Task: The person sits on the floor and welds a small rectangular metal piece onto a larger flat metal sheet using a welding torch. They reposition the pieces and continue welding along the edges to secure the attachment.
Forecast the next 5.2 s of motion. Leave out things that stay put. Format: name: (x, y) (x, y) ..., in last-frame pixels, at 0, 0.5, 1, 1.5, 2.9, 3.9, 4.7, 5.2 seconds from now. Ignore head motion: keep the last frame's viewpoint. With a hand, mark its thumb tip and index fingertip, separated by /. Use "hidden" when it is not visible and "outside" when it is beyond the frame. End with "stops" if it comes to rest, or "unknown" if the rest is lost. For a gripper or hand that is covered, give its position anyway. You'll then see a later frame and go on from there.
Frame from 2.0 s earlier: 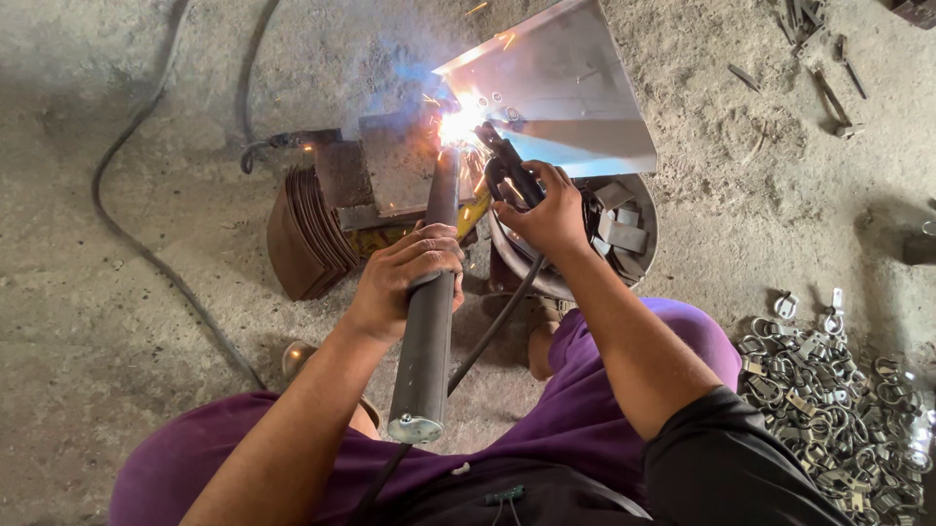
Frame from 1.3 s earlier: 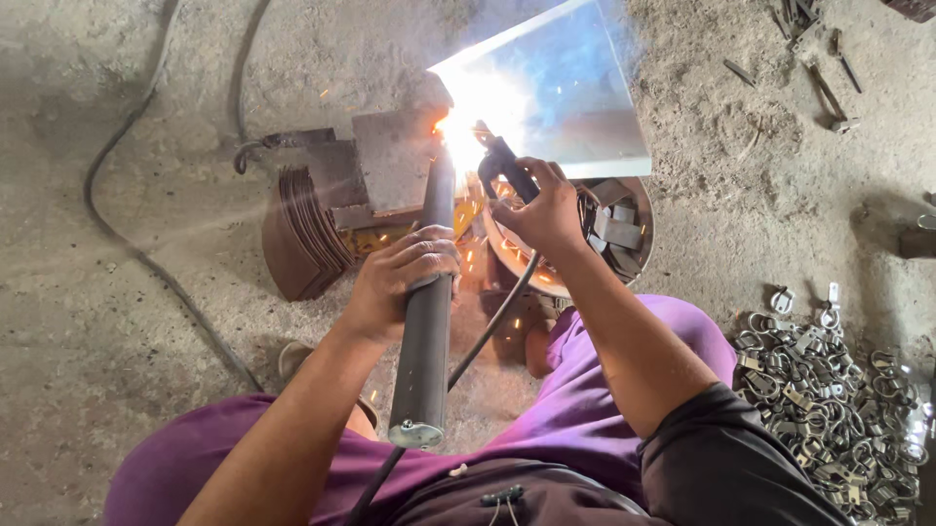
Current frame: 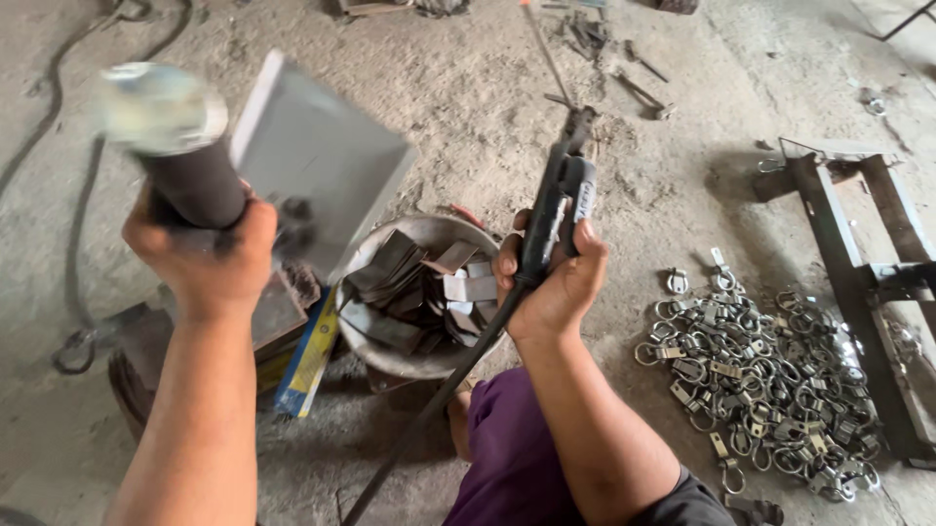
black welding electrode holder: (557, 197) (498, 213) (445, 252) (379, 300) (342, 298) (345, 294) (375, 274) (424, 253)
dark pipe with attached gray plate: (249, 197) (441, 137) stops
curved rusty metal sheet: (129, 394) (129, 394) (129, 394) (129, 394) (129, 394) (70, 478) (144, 315) (231, 306)
left hand: (248, 204)/(222, 188) (284, 278)/(264, 253) (59, 470)/(17, 483) outside (220, 458)/(196, 463) (158, 474)/(145, 481) (115, 380)/(121, 349) (261, 377)/(258, 340)
right hand: (590, 228)/(541, 213) (529, 217)/(479, 215) (464, 225)/(433, 249) (367, 289)/(363, 285) (344, 323)/(345, 307) (350, 317)/(347, 299) (377, 291)/(378, 286) (424, 272)/(418, 253)

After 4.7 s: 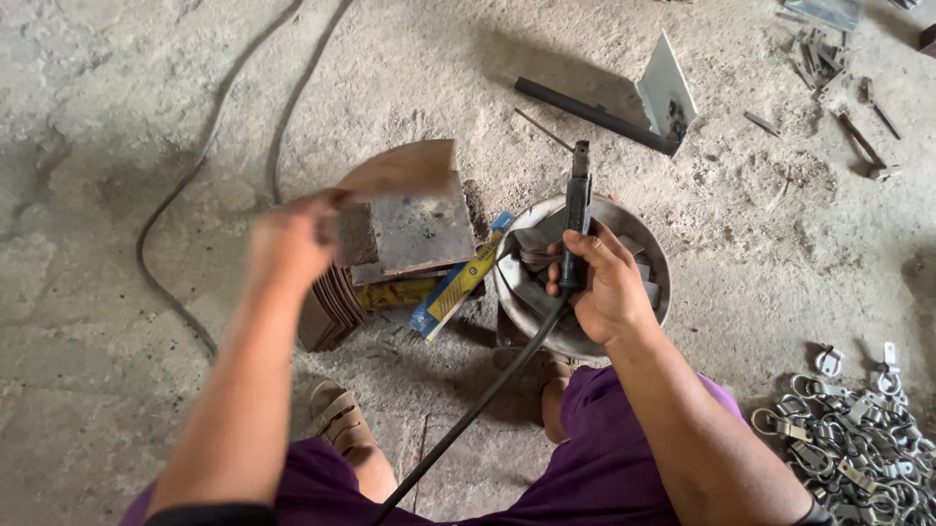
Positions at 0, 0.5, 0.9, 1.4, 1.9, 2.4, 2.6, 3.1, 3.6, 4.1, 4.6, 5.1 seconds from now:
black welding electrode holder: (576, 219) (624, 220) (646, 224) (700, 214) (731, 211) (703, 226) (665, 222) (531, 279) (521, 252) (517, 253) stops
curved rusty metal sheet: (395, 172) (416, 207) (419, 207) (411, 210) stops
small gray rectangular metal strip: hidden hidden hidden (537, 227) (539, 227) (524, 233) (454, 253) (432, 260) stops
left hand: (321, 225)/(331, 204) (399, 280)/(412, 247) (415, 278)/(415, 243) (521, 281)/(519, 267) (515, 258)/(507, 241) (492, 264)/(491, 253) (438, 292)/(439, 272) (431, 291)/(427, 281) stops
right hand: (574, 235)/(570, 232) (619, 236)/(614, 219) (643, 232)/(634, 215) (712, 225)/(692, 228) (742, 226)/(719, 222) (708, 233)/(696, 236) (650, 233)/(652, 233) (518, 310)/(531, 284) (510, 283)/(522, 260) (506, 282)/(517, 259) stops

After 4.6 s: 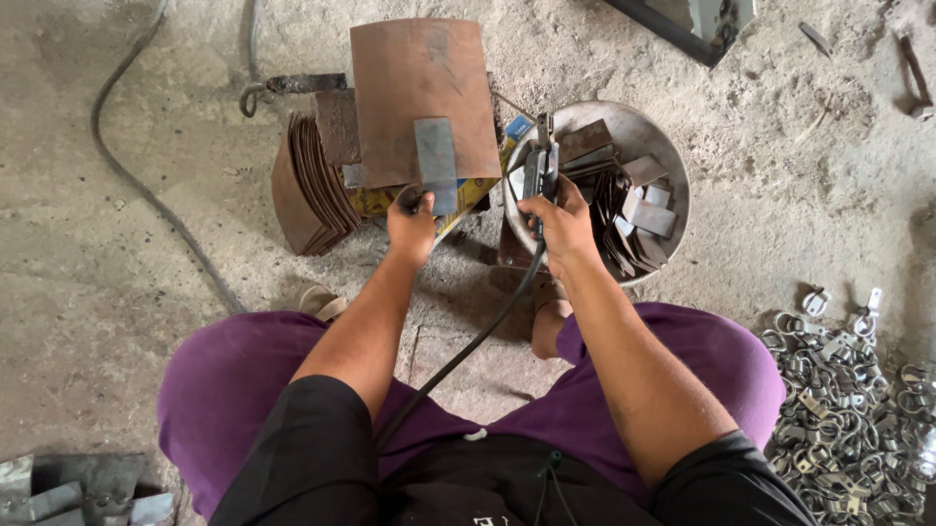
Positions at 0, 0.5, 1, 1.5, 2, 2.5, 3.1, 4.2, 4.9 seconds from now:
black welding electrode holder: (540, 171) (539, 170) (519, 179) (503, 186) (499, 188) (501, 186) (502, 187) (515, 180) (519, 182)
right hand: (525, 204)/(539, 176) (523, 204)/(538, 174) (499, 221)/(539, 166) (489, 234)/(523, 169) (488, 238)/(516, 171) (489, 239)/(518, 172) (488, 239)/(517, 173) (499, 222)/(536, 168) (506, 219)/(537, 174)

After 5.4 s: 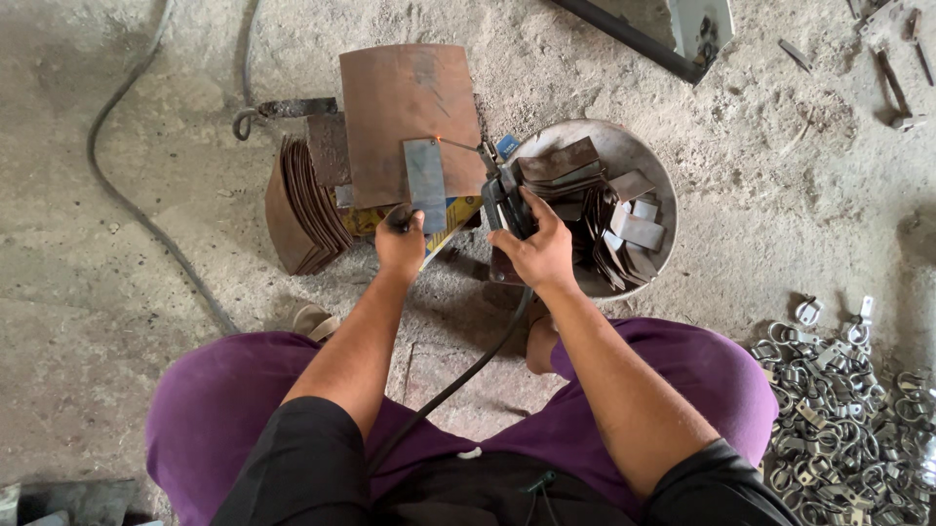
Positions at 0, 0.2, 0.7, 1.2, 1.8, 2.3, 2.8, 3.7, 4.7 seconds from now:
right hand: (494, 236)/(526, 189) (491, 243)/(518, 186) (502, 225)/(513, 198) (497, 220)/(514, 192) (473, 241)/(507, 184) (484, 241)/(516, 191) stops

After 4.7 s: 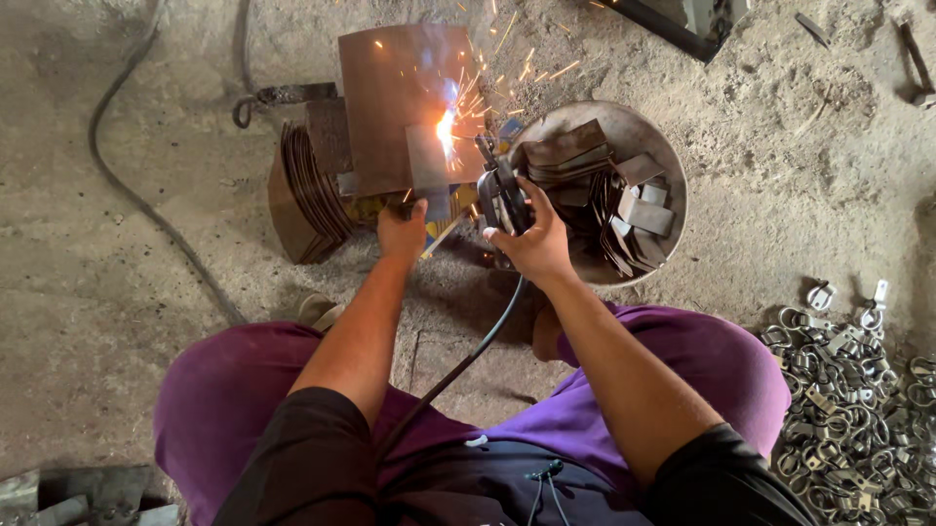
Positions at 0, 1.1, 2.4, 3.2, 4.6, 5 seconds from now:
black welding electrode holder: (500, 193) (508, 167) (421, 224) (421, 225) stops
curved rusty metal sheet: (411, 107) (411, 107) (427, 96) stops
small gray rectangular metal strip: (429, 171) (439, 164) (468, 160) stops
left hand: (423, 200)/(418, 192) (433, 204)/(426, 209) (455, 214)/(448, 235) (453, 210)/(442, 229) (450, 208)/(436, 222) (448, 208)/(434, 222)
right hand: (488, 235)/(522, 180) (499, 186)/(501, 164) (435, 267)/(427, 225) stops

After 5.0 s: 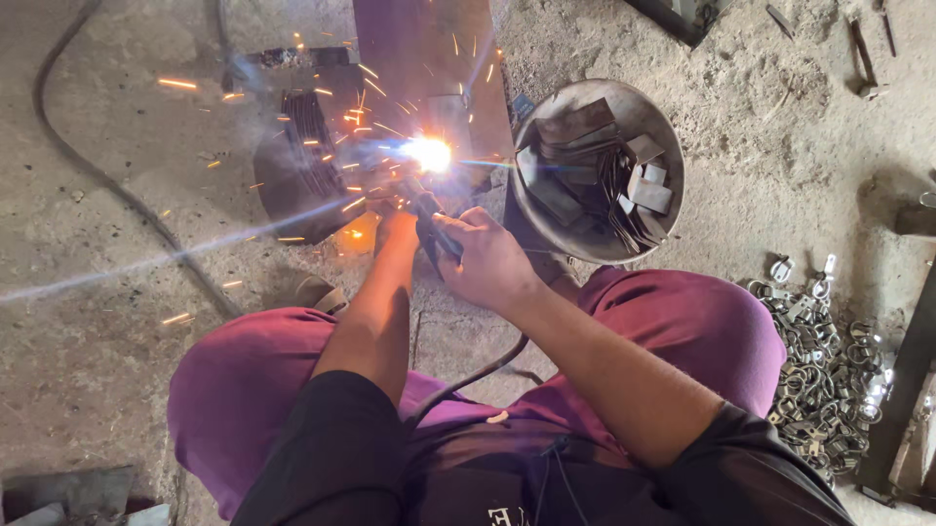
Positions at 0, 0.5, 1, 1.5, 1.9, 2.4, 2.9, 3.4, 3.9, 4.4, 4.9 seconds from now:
black welding electrode holder: (430, 221) (434, 221) (451, 216) (519, 189) (483, 196) stops
left hand: (434, 194)/(416, 209) (433, 194)/(413, 207) (433, 200)/(404, 206) (368, 157)/(323, 124) (348, 188)/(314, 151) (343, 182)/(307, 145) (335, 184)/(302, 146) (330, 182)/(300, 149) (329, 184)/(298, 148) (326, 183)/(295, 149) (326, 181)/(289, 147)
right hand: (444, 255)/(436, 214) (447, 253)/(435, 216) (453, 226)/(461, 189) (526, 175)/(509, 182) (464, 233)/(490, 197) (468, 226)/(494, 188) (474, 226)/(484, 199) (471, 222)/(484, 197) (463, 226)/(482, 198) (473, 223)/(479, 191) (473, 222)/(475, 187)

